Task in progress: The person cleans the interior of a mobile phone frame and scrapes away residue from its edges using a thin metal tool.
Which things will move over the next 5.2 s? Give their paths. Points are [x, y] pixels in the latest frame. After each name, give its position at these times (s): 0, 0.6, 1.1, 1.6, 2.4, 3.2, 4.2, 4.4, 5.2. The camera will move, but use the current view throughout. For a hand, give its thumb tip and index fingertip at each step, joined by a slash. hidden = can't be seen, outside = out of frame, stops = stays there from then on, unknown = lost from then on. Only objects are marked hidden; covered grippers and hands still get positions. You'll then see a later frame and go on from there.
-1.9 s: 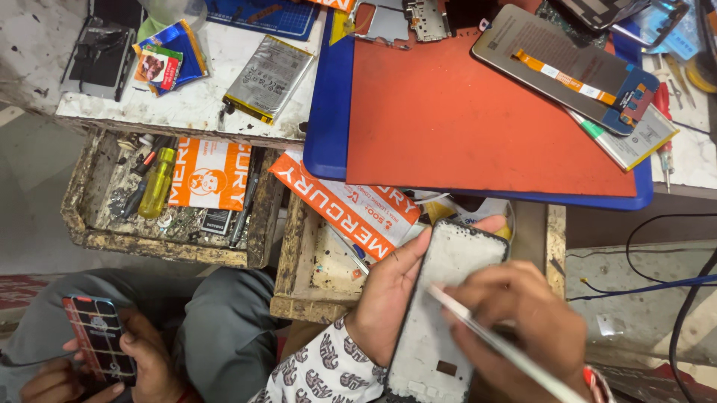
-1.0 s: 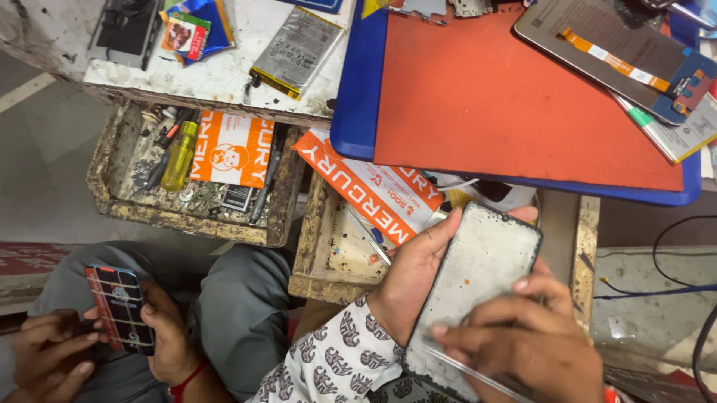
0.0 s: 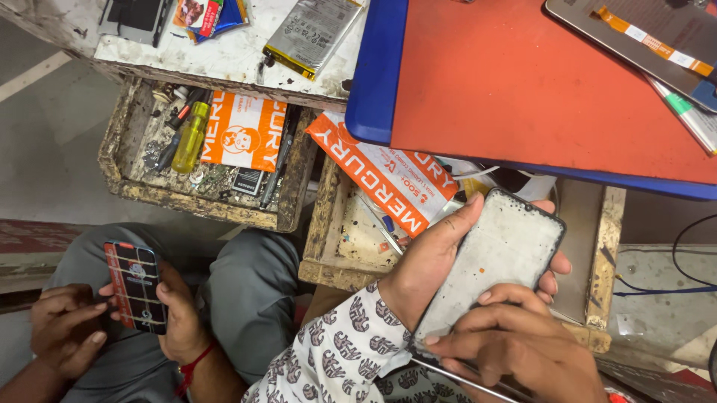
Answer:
phone frame with grey interior and black rim: [490, 280] [484, 281] [492, 285] [542, 354] [530, 367] [520, 364] stops
thin metal scraping tool: [476, 386] [468, 396] [482, 401] [544, 389] [665, 365] [612, 369] [663, 369] [610, 376] outside
left hand: [106, 328]/[98, 304] [105, 336]/[94, 305] [243, 282]/[281, 261] [467, 231]/[536, 232] [505, 295]/[522, 263] [503, 293]/[560, 291] [491, 284]/[566, 294] [495, 289]/[559, 294] [489, 286]/[566, 311]
right hand: [443, 365]/[484, 379] [445, 373]/[479, 376] [462, 385]/[480, 381] [614, 385]/[616, 358] [582, 309]/[572, 279] [563, 331]/[553, 278] [573, 298]/[595, 282] [557, 329]/[554, 279] [639, 279]/[657, 272]

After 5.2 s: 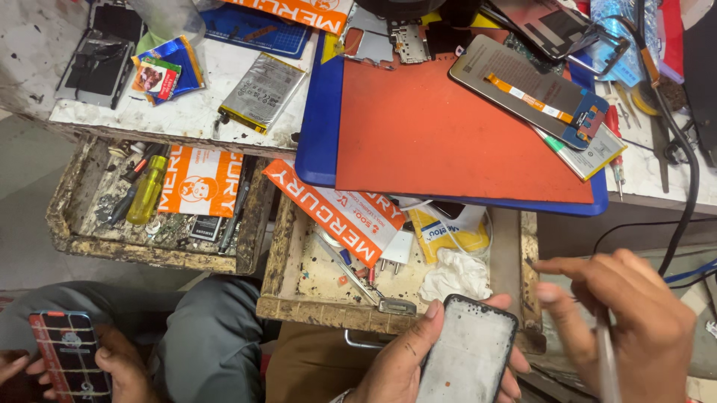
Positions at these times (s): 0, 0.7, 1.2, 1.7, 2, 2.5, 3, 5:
phone frame with grey interior and black rim: [463, 372] [467, 383] [460, 368] [484, 350] [499, 349] [476, 291] [488, 299] [489, 296]
thin metal scraping tool: [606, 358] [532, 402] [563, 387] [595, 372] [615, 362] [492, 360] [416, 338] [403, 329]
left hand: [430, 303]/[496, 318] [449, 325]/[491, 315] [401, 320]/[473, 277] [324, 296]/[468, 250] [413, 288]/[514, 288] [75, 358]/[53, 356] [75, 353]/[55, 350] [64, 382]/[56, 355]
right hand: [541, 283]/[553, 275] [499, 342]/[495, 305] [569, 351]/[561, 347] [543, 356]/[575, 360] [516, 323]/[536, 307] [509, 374]/[516, 352] [430, 367]/[426, 351] [421, 358]/[419, 343]

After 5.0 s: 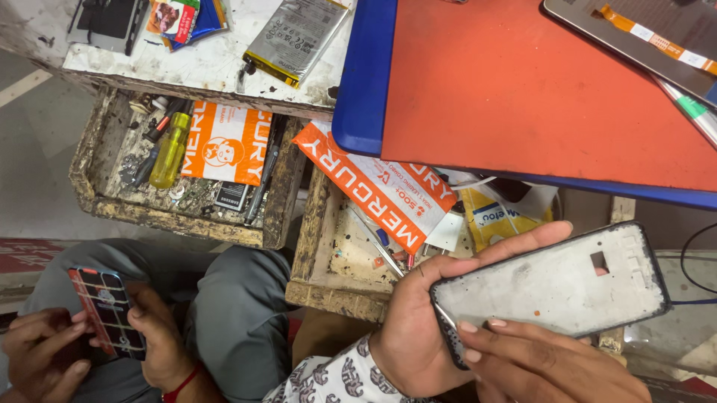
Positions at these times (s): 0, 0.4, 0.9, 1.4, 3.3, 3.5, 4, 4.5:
thin metal scraping tool: [459, 332] [490, 366] [505, 375] [504, 373] [485, 384] [479, 371] [465, 360] [463, 356]
left hand: [107, 337]/[98, 311] [86, 356]/[75, 323] [86, 361]/[85, 333] [80, 356]/[67, 324] [86, 339]/[69, 333] [108, 322]/[84, 325] [111, 321]/[93, 330] [109, 352]/[115, 329]
right hand: [480, 370]/[479, 353] [470, 360]/[469, 342] [487, 371]/[477, 354] [503, 385]/[484, 366] [486, 395]/[483, 378] [489, 394]/[495, 376] [487, 397]/[478, 378] [482, 395]/[475, 372]

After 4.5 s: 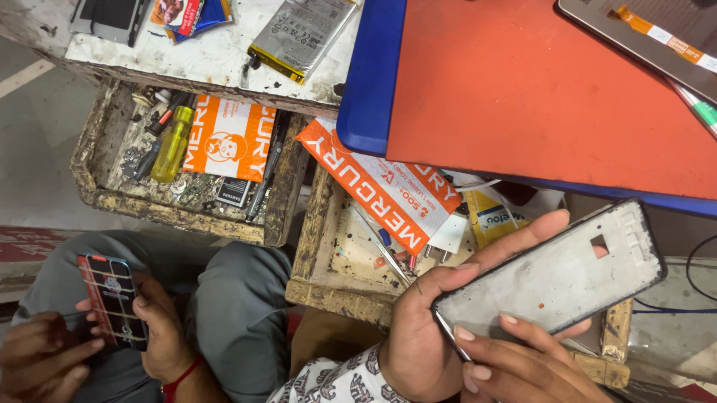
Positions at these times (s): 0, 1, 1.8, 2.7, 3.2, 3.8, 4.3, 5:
phone frame with grey interior and black rim: [548, 280] [544, 275] [544, 278] [542, 277] [541, 271] [553, 300] [563, 314] [558, 311]
thin metal scraping tool: [466, 358] [456, 358] [457, 358] [482, 387] [441, 334] [521, 379] [472, 309] [462, 298]
left hand: [109, 343]/[116, 320] [82, 345]/[76, 304] [78, 344]/[75, 312] [86, 343]/[86, 310] [88, 347]/[92, 315] [82, 319]/[57, 311] [115, 301]/[85, 298] [113, 309]/[88, 310]
right hand: [484, 398]/[478, 375] [472, 390]/[466, 370] [477, 397]/[470, 380] [468, 388]/[472, 368] [454, 369]/[453, 346] [505, 373]/[511, 345] [495, 350]/[487, 325] [472, 330]/[477, 314]

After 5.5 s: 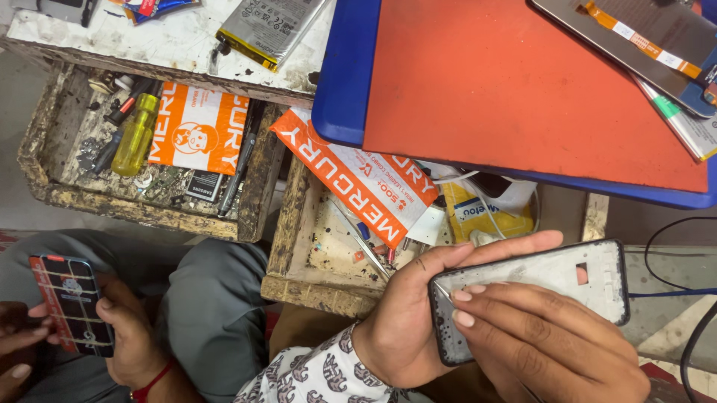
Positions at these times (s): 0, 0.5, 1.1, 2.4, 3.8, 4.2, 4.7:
phone frame with grey interior and black rim: [529, 299] [531, 298] [530, 297] [524, 294] [522, 295] [521, 292] [516, 289]
thin metal scraping tool: [448, 297] [547, 344] [580, 323] [585, 335] [578, 333] [565, 338] [576, 325]
left hand: [101, 290]/[89, 275] [468, 245]/[556, 239] [469, 246]/[555, 241] [461, 244]/[546, 232] [456, 248]/[544, 236] [452, 246]/[539, 232] [448, 245]/[532, 229]
right hand: [459, 323]/[466, 307] [468, 311]/[476, 292] [477, 281]/[491, 274] [472, 282]/[483, 278] [463, 279]/[478, 274] [455, 289]/[470, 281] [469, 276]/[482, 273]

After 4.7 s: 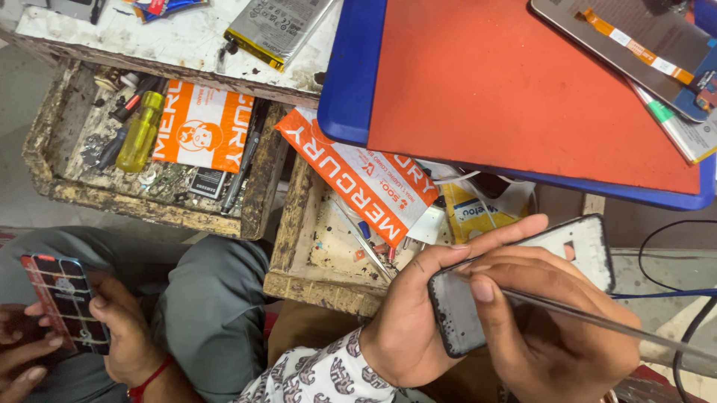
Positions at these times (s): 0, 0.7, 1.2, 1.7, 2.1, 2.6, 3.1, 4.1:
phone frame with grey interior and black rim: [522, 284] [522, 282] [520, 282] [521, 280] [520, 281] [522, 284] [536, 282] [554, 296]
thin metal scraping tool: [583, 318] [580, 322] [583, 328] [568, 333] [580, 324] [592, 333] [615, 355] [628, 304]
left hand: [456, 241]/[538, 226] [457, 244]/[537, 225] [455, 244]/[536, 225] [452, 240]/[535, 222] [454, 241]/[534, 223] [448, 229]/[540, 222] [453, 227]/[543, 216] [474, 257]/[559, 223]
right hand: [477, 270]/[489, 267] [470, 274]/[485, 270] [471, 271]/[486, 269] [469, 267]/[485, 266] [478, 264]/[493, 263] [517, 283]/[529, 271] [636, 338]/[602, 314] [587, 290]/[567, 268]

